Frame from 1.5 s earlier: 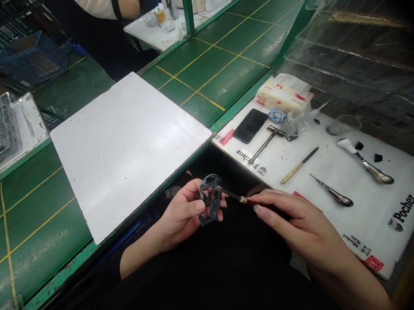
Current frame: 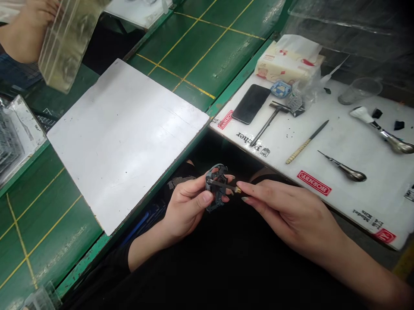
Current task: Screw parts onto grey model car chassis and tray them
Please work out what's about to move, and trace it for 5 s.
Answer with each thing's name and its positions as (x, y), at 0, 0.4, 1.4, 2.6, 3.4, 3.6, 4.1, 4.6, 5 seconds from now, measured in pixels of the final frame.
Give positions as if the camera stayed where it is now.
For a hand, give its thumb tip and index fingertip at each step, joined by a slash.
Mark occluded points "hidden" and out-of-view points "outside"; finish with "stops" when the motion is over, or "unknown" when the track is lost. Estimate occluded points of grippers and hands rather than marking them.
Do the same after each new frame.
grey model car body: (217, 187) (215, 187) (212, 201) (211, 191) (213, 191) (213, 191) (215, 191) (214, 189) (214, 187)
red-handled metal file: (239, 190) (238, 192) (242, 196) (237, 197) (239, 200) stops
left hand: (216, 192)/(227, 177) (215, 191)/(224, 177) (210, 205)/(228, 191) (207, 199)/(218, 172) (210, 204)/(218, 172) (210, 202)/(219, 171) (214, 204)/(222, 180) (212, 202)/(219, 173) (213, 202)/(219, 172)
right hand: (250, 197)/(232, 188) (247, 200)/(228, 191) (257, 209)/(237, 201) (250, 204)/(231, 196) (253, 208)/(233, 200) stops

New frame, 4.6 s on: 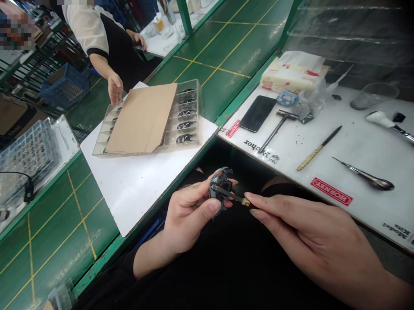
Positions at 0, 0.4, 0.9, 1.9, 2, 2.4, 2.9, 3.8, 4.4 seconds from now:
left hand: (219, 202)/(226, 176) (220, 202)/(226, 175) (218, 203)/(224, 177) (217, 205)/(222, 174) (217, 204)/(221, 174) (218, 203)/(226, 179) (217, 202)/(224, 177) (214, 202)/(218, 172) (214, 202)/(219, 174)

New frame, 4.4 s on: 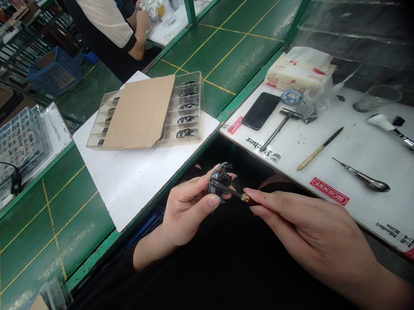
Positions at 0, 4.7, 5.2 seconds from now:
red-handled metal file: (246, 198) (239, 207) (239, 207)
right hand: (259, 204)/(240, 197) (254, 220)/(242, 210) (254, 219)/(245, 208)

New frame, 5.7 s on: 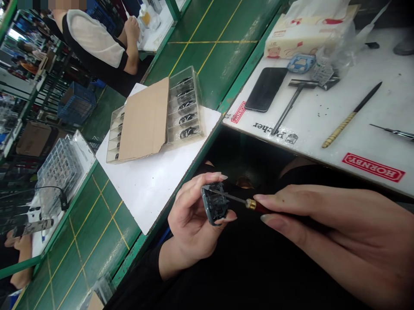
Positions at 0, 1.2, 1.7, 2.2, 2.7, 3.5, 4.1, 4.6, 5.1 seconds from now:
grey model car body: (215, 202) (217, 201) (218, 200) (219, 201) (203, 177) (256, 182) (272, 191) stops
red-handled metal file: (252, 204) (258, 206) (256, 204) (257, 206) (261, 194) (377, 127) (369, 119) stops
left hand: (235, 219)/(201, 180) (238, 223)/(204, 180) (240, 220)/(207, 180) (241, 219)/(208, 180) (216, 184)/(195, 163) (259, 179)/(250, 160) (280, 209)/(270, 168) (280, 205)/(269, 167) (276, 195)/(265, 168)
right hand: (266, 217)/(251, 208) (239, 226)/(233, 186) (261, 214)/(245, 206) (264, 217)/(253, 212) (268, 201)/(254, 198) (331, 141)/(329, 134) (280, 180)/(281, 189) (281, 172)/(297, 194) (281, 197)/(275, 199)

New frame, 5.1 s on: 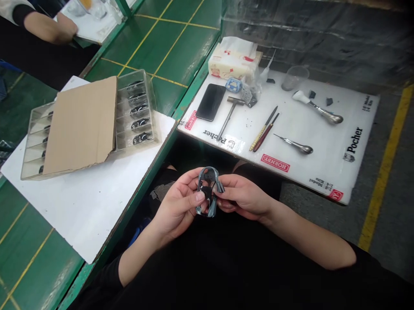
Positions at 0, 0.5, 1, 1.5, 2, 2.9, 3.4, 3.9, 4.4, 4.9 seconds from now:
left hand: (209, 195)/(207, 172) (206, 191)/(201, 168) (208, 194)/(206, 171) (212, 201)/(204, 170) (210, 210)/(199, 171) (210, 206)/(201, 172) (206, 197)/(206, 171) (212, 203)/(209, 174) stops
right hand: (212, 196)/(214, 198) (215, 182)/(211, 186) (212, 189)/(213, 186) (212, 190)/(215, 195) (216, 199)/(221, 198) (212, 199)/(223, 198) (215, 189)/(218, 196) (211, 191)/(215, 191) (214, 188)/(224, 196) (211, 188)/(215, 190)

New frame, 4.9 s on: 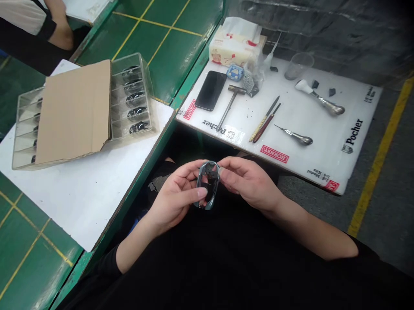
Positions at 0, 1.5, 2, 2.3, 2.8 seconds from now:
grey model car body: (208, 185) (211, 184) (213, 177) stops
left hand: (210, 192)/(209, 163) (207, 175)/(202, 173) (202, 175)/(208, 170) (198, 171)/(202, 172) (205, 173)/(205, 173)
right hand: (211, 175)/(214, 178) (216, 164)/(217, 174) (221, 160)/(225, 171) (221, 161)/(226, 174) (219, 164)/(224, 177)

